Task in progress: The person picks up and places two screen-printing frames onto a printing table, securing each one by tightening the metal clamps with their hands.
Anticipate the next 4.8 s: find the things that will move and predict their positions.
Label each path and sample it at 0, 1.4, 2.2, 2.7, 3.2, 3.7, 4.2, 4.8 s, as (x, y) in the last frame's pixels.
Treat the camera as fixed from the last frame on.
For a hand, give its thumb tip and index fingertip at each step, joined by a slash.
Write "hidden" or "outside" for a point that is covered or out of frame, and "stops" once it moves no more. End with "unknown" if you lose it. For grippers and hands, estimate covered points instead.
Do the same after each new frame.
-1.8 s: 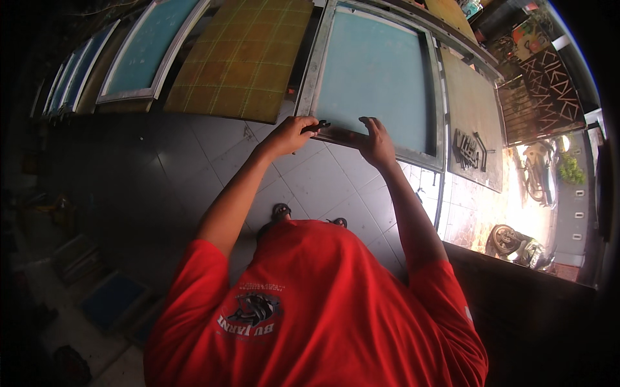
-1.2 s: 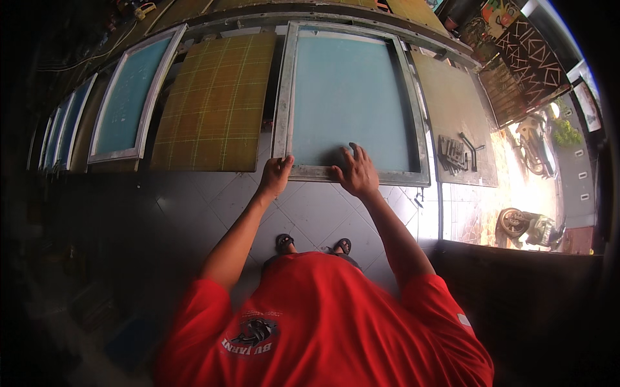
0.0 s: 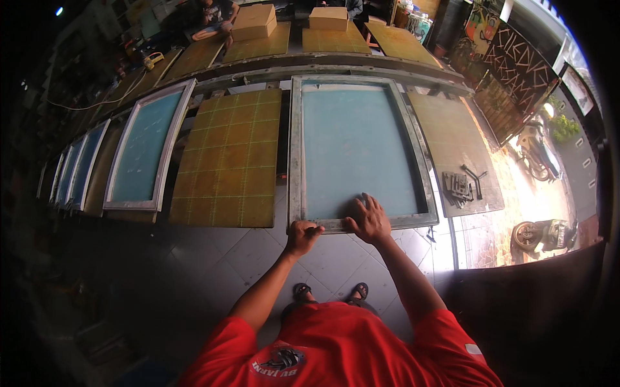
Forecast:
open-ended metal wrench: (310, 230) (286, 240) (283, 241) (292, 257) stops
left hand: (323, 227)/(305, 235) (302, 237)/(293, 239) (295, 232)/(297, 240) (298, 237)/(298, 243) (296, 238)/(298, 245) stops

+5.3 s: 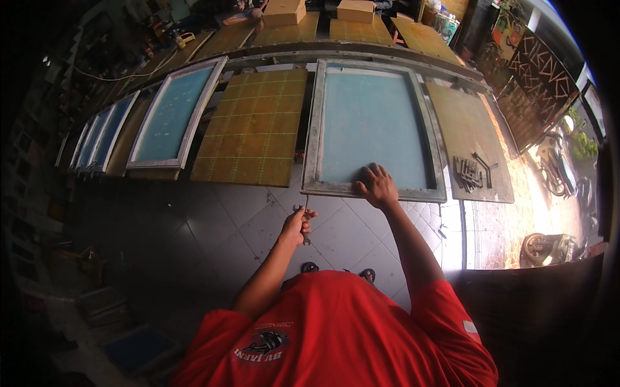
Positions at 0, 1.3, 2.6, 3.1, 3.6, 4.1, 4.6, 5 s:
right hand: (358, 182)/(368, 167) (358, 182)/(368, 166) (358, 181)/(368, 165) (360, 181)/(369, 165) (359, 182)/(368, 167) (382, 194)/(387, 184) (312, 205)/(307, 209) (308, 205)/(306, 209)

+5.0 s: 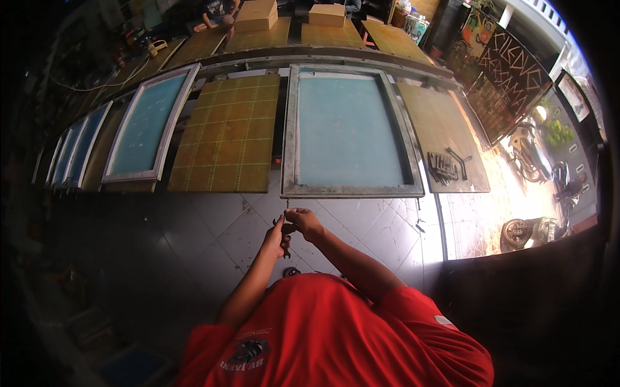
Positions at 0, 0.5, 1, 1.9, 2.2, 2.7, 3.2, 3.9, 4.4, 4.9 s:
open-ended metal wrench: (282, 240) (265, 258) (240, 277) (233, 277) (233, 279) stops
left hand: (281, 215)/(289, 226) (261, 237)/(269, 246) (233, 259)/(241, 265) (228, 263)/(236, 269) stops

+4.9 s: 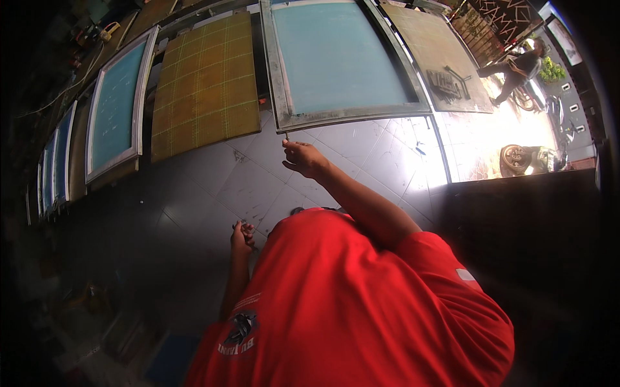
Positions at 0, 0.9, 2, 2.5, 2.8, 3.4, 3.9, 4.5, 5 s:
open-ended metal wrench: (246, 237) (246, 238) (284, 239) (289, 219) (298, 226) (299, 232) (302, 232) stops
long metal bolt: (287, 138) (288, 145) (455, 97) hidden hidden hidden hidden hidden hidden
left hand: (237, 221)/(246, 226) (237, 221)/(246, 226) (278, 223)/(286, 230) (286, 199)/(291, 208) (297, 206)/(301, 215) (297, 212)/(302, 220) (300, 213)/(305, 221) stops
right hand: (285, 142)/(285, 146) (287, 153)/(295, 155) (456, 93)/(455, 92) (417, 128)/(412, 132) (416, 127)/(411, 130) (414, 125)/(409, 127) stops

